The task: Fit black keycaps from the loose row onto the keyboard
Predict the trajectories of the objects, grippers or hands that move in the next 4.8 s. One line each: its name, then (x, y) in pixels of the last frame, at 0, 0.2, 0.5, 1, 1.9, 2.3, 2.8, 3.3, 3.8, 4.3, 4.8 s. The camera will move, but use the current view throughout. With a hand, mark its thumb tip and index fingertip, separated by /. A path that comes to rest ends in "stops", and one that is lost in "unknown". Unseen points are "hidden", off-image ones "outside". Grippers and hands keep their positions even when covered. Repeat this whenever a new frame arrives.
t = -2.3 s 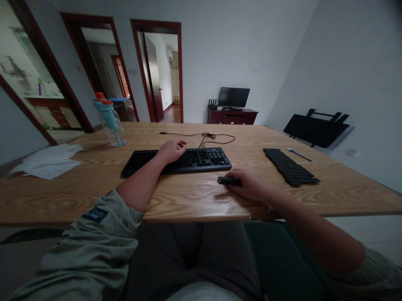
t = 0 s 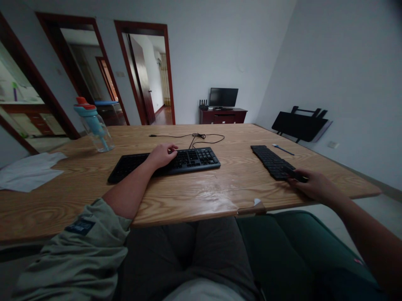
black stick-shaped keycap puller: (295, 174) (296, 171) (296, 166) (212, 126) (212, 137) (211, 139) (208, 142) stops
left hand: (176, 153)/(178, 150) (176, 153)/(178, 150) (176, 153)/(178, 150) (177, 154)/(180, 152) (205, 157)/(201, 145) (201, 154)/(202, 146) (199, 154)/(198, 153) stops

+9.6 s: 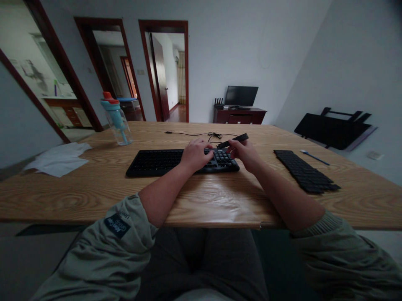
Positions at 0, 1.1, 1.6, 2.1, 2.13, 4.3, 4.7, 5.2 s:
black stick-shaped keycap puller: (233, 140) (245, 142) (244, 141) (241, 143) (241, 143) hidden (230, 152) (245, 155)
left hand: (213, 151)/(212, 149) (213, 154)/(215, 153) (224, 157)/(225, 155) (224, 158)/(226, 159) (225, 158)/(226, 159) (194, 154)/(194, 152) stops
right hand: (228, 141)/(230, 145) (241, 141)/(244, 144) (240, 141)/(242, 143) (239, 141)/(239, 142) (239, 141)/(238, 142) unknown

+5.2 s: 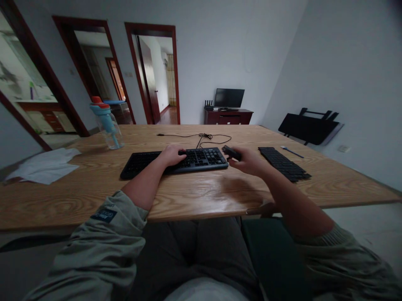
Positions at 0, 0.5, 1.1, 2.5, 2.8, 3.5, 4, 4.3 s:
black stick-shaped keycap puller: (232, 153) (331, 176) (325, 179) (315, 176) (314, 175) (300, 132) (226, 137) (222, 138)
small black keycap: hidden (315, 180) (308, 185) hidden hidden hidden hidden hidden
left hand: (185, 156)/(187, 152) (185, 156)/(186, 153) (185, 156)/(186, 153) (185, 156)/(186, 153) (185, 156)/(186, 153) (186, 157)/(187, 154) (188, 158)/(188, 154) (194, 157)/(196, 154)
right hand: (231, 164)/(228, 159) (317, 186)/(317, 181) (313, 189)/(311, 185) (305, 182)/(305, 180) (304, 180)/(306, 177) (278, 136)/(273, 142) (216, 136)/(217, 145) (213, 137)/(215, 147)

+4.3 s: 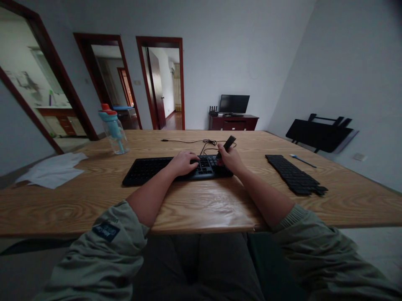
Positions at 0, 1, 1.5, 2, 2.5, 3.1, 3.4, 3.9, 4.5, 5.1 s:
black stick-shaped keycap puller: (227, 145) (225, 146) (224, 148) (221, 146) (219, 145) (213, 143) (210, 144) (218, 142) (233, 139) (232, 141)
left hand: (198, 164)/(200, 161) (208, 169)/(210, 166) (207, 167)/(210, 164) (206, 167)/(209, 164) (206, 166)/(206, 163) (206, 166)/(206, 164) (206, 166)/(204, 164) (204, 167)/(206, 164) (201, 164)/(202, 161) (212, 165)/(213, 161)
right hand: (217, 144)/(220, 154) (216, 146)/(219, 156) (216, 149)/(218, 156) (212, 146)/(215, 153) (211, 147)/(213, 152) (207, 144)/(206, 150) (206, 144)/(204, 149) (210, 142)/(211, 148) (220, 138)/(220, 140) (224, 136)/(219, 142)

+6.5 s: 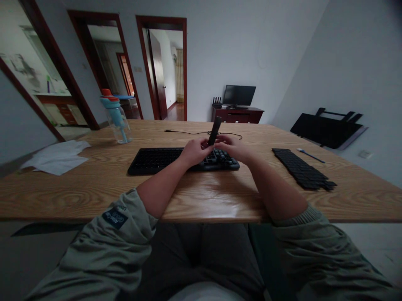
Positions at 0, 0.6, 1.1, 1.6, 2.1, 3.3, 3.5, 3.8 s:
black stick-shaped keycap puller: (215, 131) (194, 126) (197, 128) stops
small black keycap: hidden hidden hidden (285, 188) (287, 193) (285, 198) (289, 197) (327, 192)
left hand: (213, 147)/(213, 145) (198, 140)/(195, 139) (198, 142)/(196, 140) stops
right hand: (214, 146)/(211, 144) (231, 167)/(226, 165) (289, 188)/(281, 184) (294, 190)/(291, 191) (298, 198)/(288, 192) (290, 205)/(286, 204) (291, 203)/(290, 202) (326, 197)/(328, 197)

